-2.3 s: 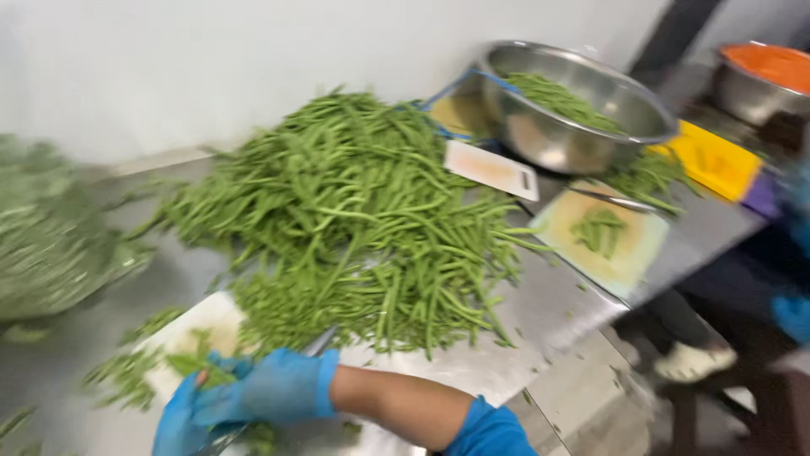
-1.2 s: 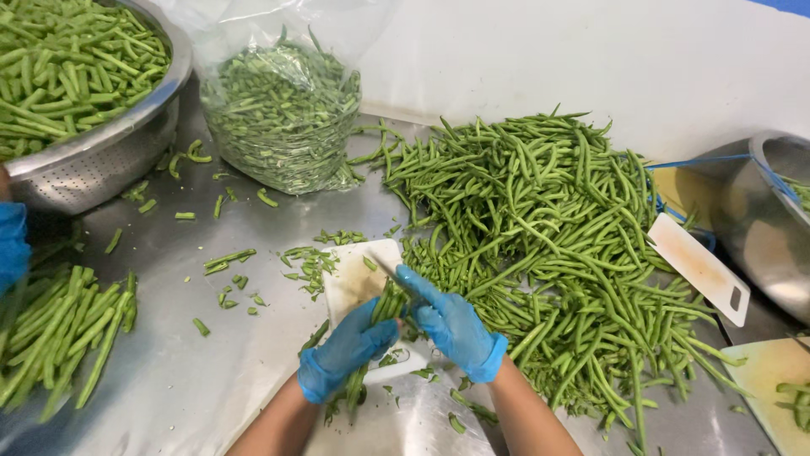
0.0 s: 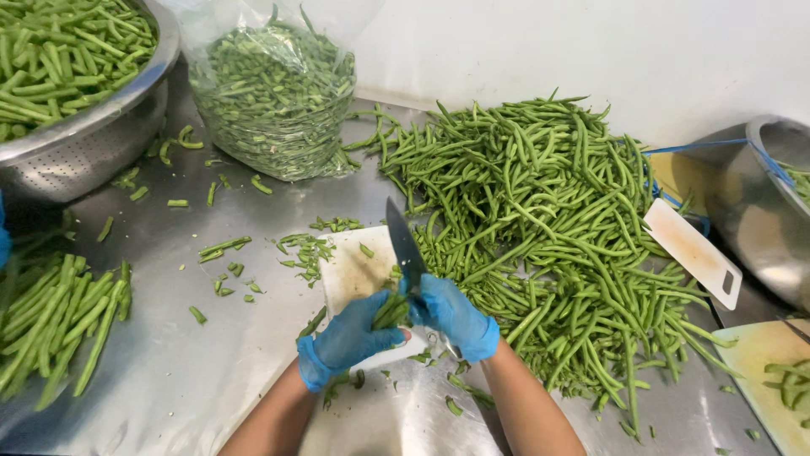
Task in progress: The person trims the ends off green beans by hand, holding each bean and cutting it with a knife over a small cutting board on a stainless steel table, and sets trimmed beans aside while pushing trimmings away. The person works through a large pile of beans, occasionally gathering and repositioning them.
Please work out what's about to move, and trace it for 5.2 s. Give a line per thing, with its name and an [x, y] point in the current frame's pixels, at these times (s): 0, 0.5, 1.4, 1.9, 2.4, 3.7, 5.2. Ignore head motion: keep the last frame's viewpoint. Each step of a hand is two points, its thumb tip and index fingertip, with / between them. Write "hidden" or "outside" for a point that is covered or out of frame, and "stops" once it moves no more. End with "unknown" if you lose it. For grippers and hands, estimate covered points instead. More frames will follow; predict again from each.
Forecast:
large steel chef's knife: [411, 260] [508, 237] outside outside outside [487, 253] [444, 271]
bunch of green beans: [380, 319] [113, 294] hidden hidden hidden hidden hidden
bunch of green beans: hidden hidden hidden [622, 307] [593, 305] [390, 294] [406, 297]
left hand: [405, 333]/[402, 308] [171, 279]/[133, 265] [448, 321]/[468, 303] [636, 338]/[633, 314] [602, 299]/[597, 292] [395, 280]/[399, 251] [422, 304]/[425, 306]
right hand: [421, 278]/[401, 292] [496, 269]/[508, 233] [807, 291]/[781, 265] outside/[789, 269] [803, 285]/[765, 272] [487, 275]/[484, 259] [459, 295]/[454, 265]

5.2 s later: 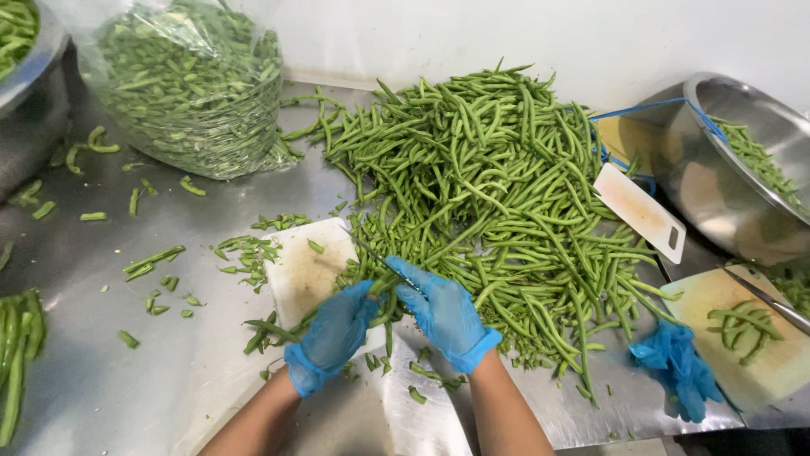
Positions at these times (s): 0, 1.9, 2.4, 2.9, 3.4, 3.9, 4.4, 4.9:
large steel chef's knife: [386, 266] [437, 238] [439, 239] [426, 241] [406, 265] [413, 264] [532, 233] [434, 237]
bunch of green beans: [354, 294] hidden [367, 287] [358, 279] [355, 279] [368, 296] [360, 295] [391, 296]
right hand: [403, 290]/[397, 258] [423, 279]/[420, 275] [439, 269]/[424, 252] [429, 265]/[415, 285] [389, 310]/[385, 296] [403, 293]/[406, 291] [494, 244]/[496, 238] [446, 264]/[425, 269]

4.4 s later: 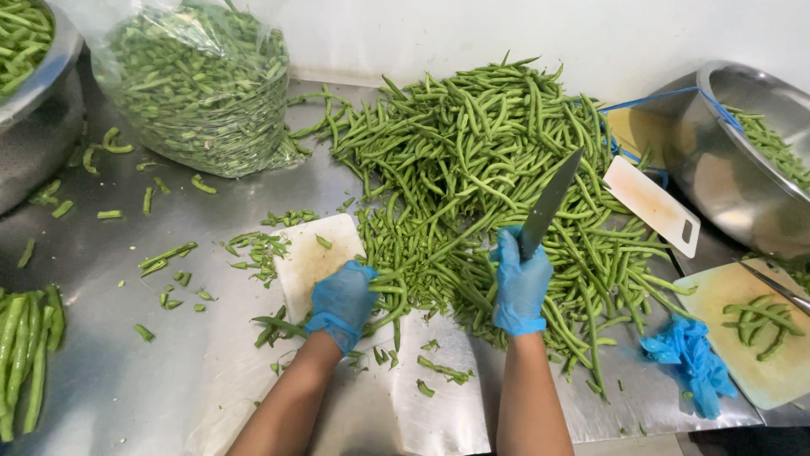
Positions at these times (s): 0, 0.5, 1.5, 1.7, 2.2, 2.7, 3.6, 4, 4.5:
large steel chef's knife: [538, 225] [439, 230] [475, 234] [448, 236] [428, 247] [503, 218] [426, 241] [431, 247] [559, 228]
bunch of green beans: [367, 289] [397, 289] [357, 269] [367, 271] [361, 270] [384, 294] [385, 279] [394, 287] [345, 267]
left hand: [372, 283]/[374, 276] [399, 289]/[411, 266] [349, 253]/[355, 247] [364, 260]/[373, 253] [357, 248]/[377, 241] [389, 303]/[382, 283] [395, 284]/[387, 263] [402, 287]/[408, 266] [342, 251]/[338, 246]
right hand: [500, 237]/[501, 231] [451, 256]/[431, 262] [484, 245]/[463, 235] [453, 250]/[430, 244] [438, 262]/[413, 283] [501, 237]/[487, 230] [430, 262]/[410, 264] [437, 253]/[408, 274] [555, 227]/[527, 220]

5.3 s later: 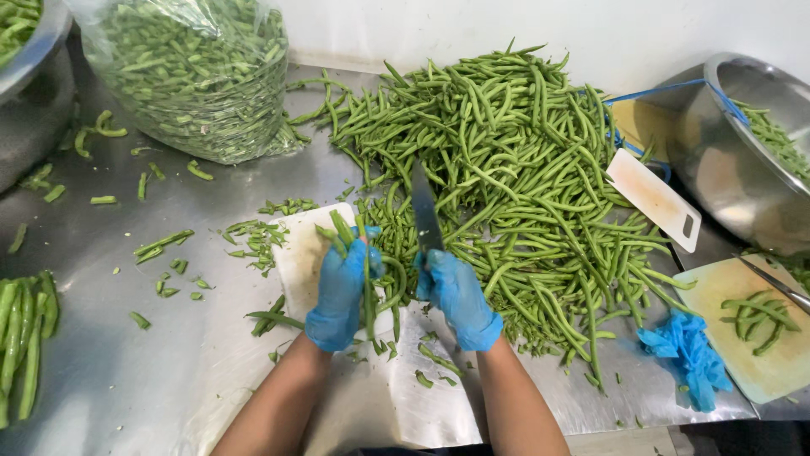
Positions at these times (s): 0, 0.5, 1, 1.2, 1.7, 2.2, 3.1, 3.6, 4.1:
large steel chef's knife: [428, 234] [476, 218] [470, 236] [466, 237] [463, 236] [428, 235] [435, 233] [564, 220] [465, 222]
bunch of green beans: [357, 260] [392, 280] [388, 261] [396, 265] [392, 265] [358, 258] [383, 284] [352, 258] [365, 270]
left hand: [367, 239]/[375, 233] [398, 289]/[394, 277] [403, 268]/[401, 254] [407, 278]/[401, 260] [405, 269]/[402, 261] [362, 245]/[368, 243] [397, 272]/[401, 260] [357, 255]/[345, 243] [368, 269]/[368, 257]
right hand: [439, 251]/[419, 266] [477, 231]/[458, 229] [479, 232]/[441, 230] [475, 232]/[435, 237] [474, 232]/[443, 250] [430, 254]/[411, 247] [441, 254]/[424, 262] [563, 226]/[531, 229] [466, 236]/[458, 228]

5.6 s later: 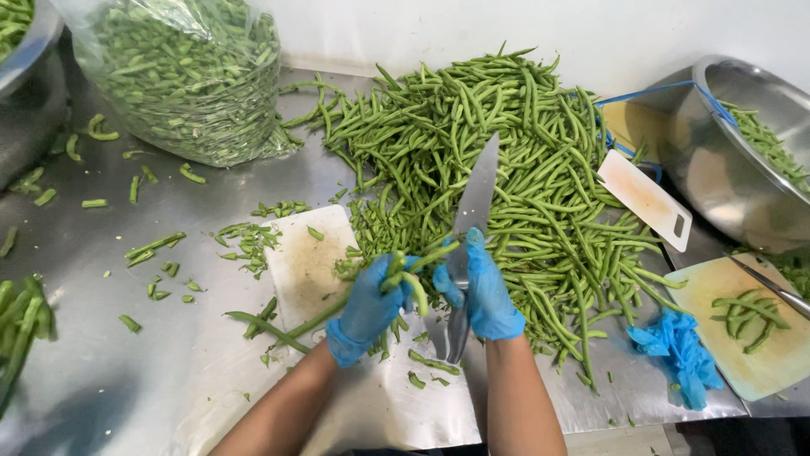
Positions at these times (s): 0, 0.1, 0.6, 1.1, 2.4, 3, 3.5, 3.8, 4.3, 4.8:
large steel chef's knife: [468, 238] [448, 241] [484, 228] [415, 239] [426, 234] [544, 219] [435, 239] [428, 239] [510, 219] [442, 230]
bunch of green beans: [386, 281] [391, 284] [346, 262] [373, 273] [376, 279] [303, 248] [344, 259] [370, 278] [381, 269] [392, 265]
left hand: [403, 279]/[410, 266] [406, 280]/[408, 269] [352, 243]/[352, 239] [388, 258]/[388, 251] [383, 283]/[390, 267] [303, 226]/[303, 220] [355, 244]/[360, 239] [378, 262]/[384, 255] [398, 268]/[392, 262] [403, 275]/[402, 262]
right hand: [471, 232]/[440, 249] [457, 238]/[426, 264] [491, 235]/[468, 224] [422, 256]/[402, 275] [433, 245]/[414, 267] [536, 217]/[506, 213] [439, 240]/[409, 255] [441, 247]/[416, 270] [506, 223]/[490, 233] [449, 252]/[438, 234]

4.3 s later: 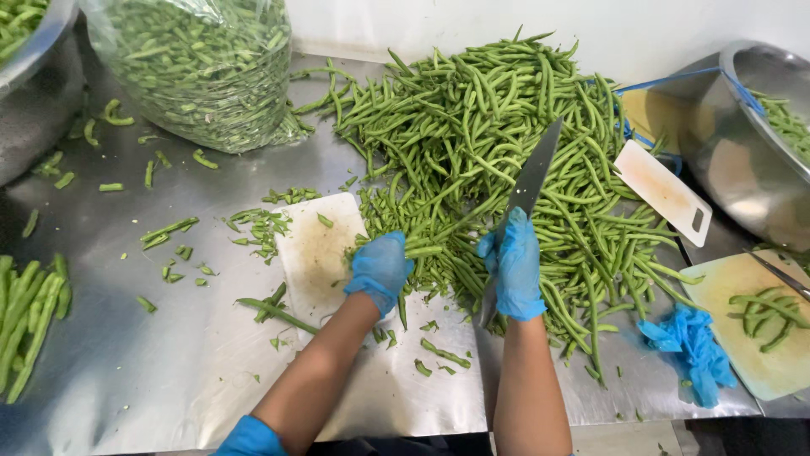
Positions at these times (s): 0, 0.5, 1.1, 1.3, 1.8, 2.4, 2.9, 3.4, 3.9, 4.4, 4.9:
large steel chef's knife: [520, 209] [450, 219] [452, 222] [479, 217] [441, 231] [467, 224] [462, 224] [438, 222] [436, 219] [442, 222] [440, 225]
bunch of green beans: [390, 257] [400, 253] [397, 258] [357, 242] [361, 243] outside [6, 328] [6, 328] [6, 328] hidden hidden
single long green bean: [278, 314] [278, 314] [278, 314] [278, 314] [278, 314] [278, 314] [278, 314] [345, 269] [408, 251] [411, 267] [369, 233]
left hand: [406, 257]/[400, 250] [410, 263]/[410, 250] [407, 262]/[402, 250] [375, 232]/[374, 221] [369, 231]/[371, 223] [37, 292]/outside [146, 303]/[144, 267] [347, 273]/[350, 269] [376, 266]/[384, 258] [389, 273]/[410, 253] [360, 240]/[367, 226]
right hand: [516, 213]/[500, 223] [457, 241]/[446, 222] [453, 230]/[434, 248] [474, 220]/[451, 218] [440, 231]/[416, 253] [467, 220]/[447, 240] [460, 220]/[449, 237] [442, 244]/[434, 235] [442, 243]/[433, 237] [445, 234]/[425, 253] [444, 233]/[420, 227]

